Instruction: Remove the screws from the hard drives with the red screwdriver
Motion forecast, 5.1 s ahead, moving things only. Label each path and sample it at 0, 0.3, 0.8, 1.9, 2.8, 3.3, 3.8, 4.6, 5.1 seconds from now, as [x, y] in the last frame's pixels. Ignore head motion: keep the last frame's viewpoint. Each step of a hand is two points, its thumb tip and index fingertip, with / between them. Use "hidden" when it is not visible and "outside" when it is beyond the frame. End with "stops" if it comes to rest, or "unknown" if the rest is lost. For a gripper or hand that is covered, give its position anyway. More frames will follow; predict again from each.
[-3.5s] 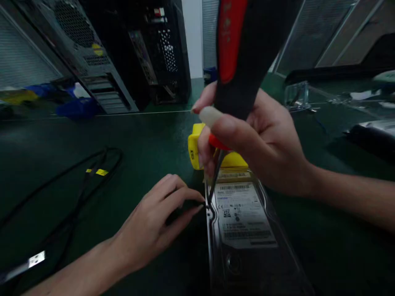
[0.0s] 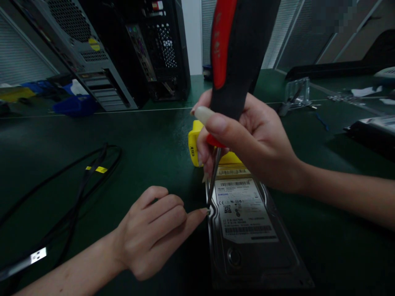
red and black screwdriver: [233, 85] [231, 85] [230, 86] [234, 84] [216, 73] hidden hidden hidden hidden
left hand: [189, 215]/[195, 221] [192, 210]/[196, 221] [194, 211]/[191, 224] [204, 212]/[203, 204] [211, 208]/[206, 208] [203, 197]/[202, 199] [206, 200]/[209, 202] [205, 199]/[208, 205] [204, 202]/[208, 207]
right hand: [201, 120]/[200, 115] [194, 127]/[199, 118] [193, 135]/[195, 120] [195, 150]/[189, 124] unknown

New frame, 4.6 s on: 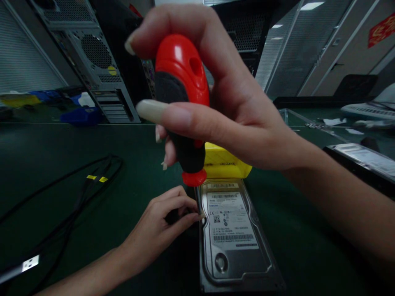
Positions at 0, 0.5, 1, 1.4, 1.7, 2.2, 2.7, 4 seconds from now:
left hand: [198, 210]/[200, 216] [196, 213]/[200, 218] [197, 212]/[201, 217] [197, 213]/[201, 218] [196, 213]/[201, 218] [195, 212]/[200, 212] [198, 213]/[199, 212] [195, 213]/[199, 202]

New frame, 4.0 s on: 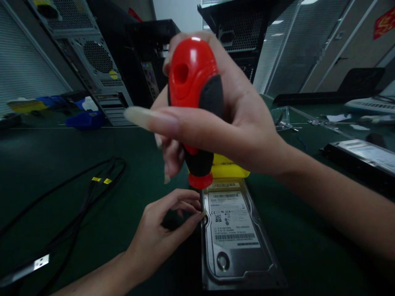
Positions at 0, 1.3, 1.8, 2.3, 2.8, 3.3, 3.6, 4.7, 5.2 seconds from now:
red and black screwdriver: hidden [192, 116] [191, 117] [187, 117] [180, 122] hidden hidden [181, 116] hidden
left hand: [197, 213]/[200, 201] [203, 219]/[203, 200] [206, 219]/[204, 205] [207, 219]/[205, 203] [206, 216]/[205, 199] [193, 204]/[205, 201] [204, 221]/[206, 215] [200, 216]/[205, 203] [197, 213]/[206, 206]

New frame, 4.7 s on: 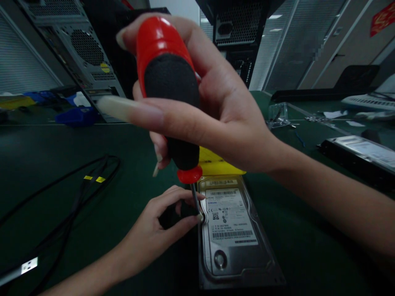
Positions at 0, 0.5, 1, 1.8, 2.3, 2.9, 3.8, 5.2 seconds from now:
red and black screwdriver: [173, 107] hidden hidden hidden [164, 104] hidden [190, 109] [221, 125]
silver hard drive with white label: [233, 225] [233, 225] [233, 225] [233, 225] [233, 225] [233, 225] [234, 212] [238, 216]
left hand: [197, 214]/[203, 201] [194, 211]/[204, 204] [197, 212]/[202, 211] [197, 213]/[202, 211] [202, 225]/[201, 209] [204, 223]/[203, 214] [220, 269]/[212, 194] [216, 232]/[207, 185]

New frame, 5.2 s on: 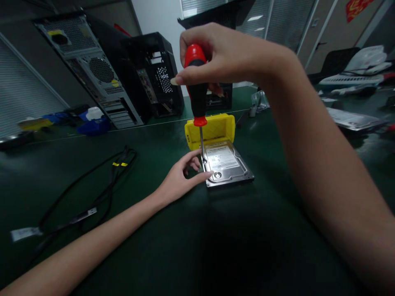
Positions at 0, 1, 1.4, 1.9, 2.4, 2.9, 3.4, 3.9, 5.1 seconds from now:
left hand: [210, 172]/[203, 151] [207, 159]/[201, 162] [208, 160]/[203, 163] [208, 161]/[203, 164] [207, 164]/[205, 162] [199, 169]/[198, 163] [192, 171]/[194, 166] [195, 170]/[195, 168] [204, 161]/[205, 161]
right hand: [176, 85]/[182, 73] [190, 69]/[170, 69] [182, 75]/[167, 70] [181, 74]/[169, 70] [183, 68]/[172, 64] [177, 73]/[168, 70] [183, 67]/[173, 63] [186, 71]/[175, 67] [187, 75]/[176, 70]

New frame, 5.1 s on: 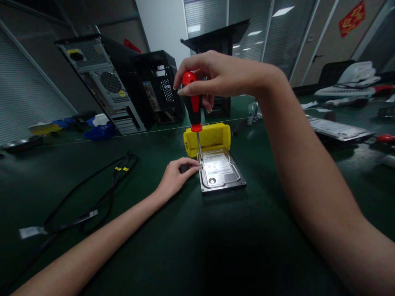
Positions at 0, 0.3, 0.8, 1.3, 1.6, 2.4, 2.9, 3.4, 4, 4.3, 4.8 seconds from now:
left hand: [201, 167]/[202, 167] [201, 167]/[202, 166] [197, 169]/[200, 168] [198, 169]/[199, 168] [199, 169]/[199, 168] [199, 168]/[198, 169] [200, 169]/[199, 170] [197, 169]/[198, 171] [196, 169]/[199, 170] [197, 171]/[200, 171] [190, 172]/[196, 170]

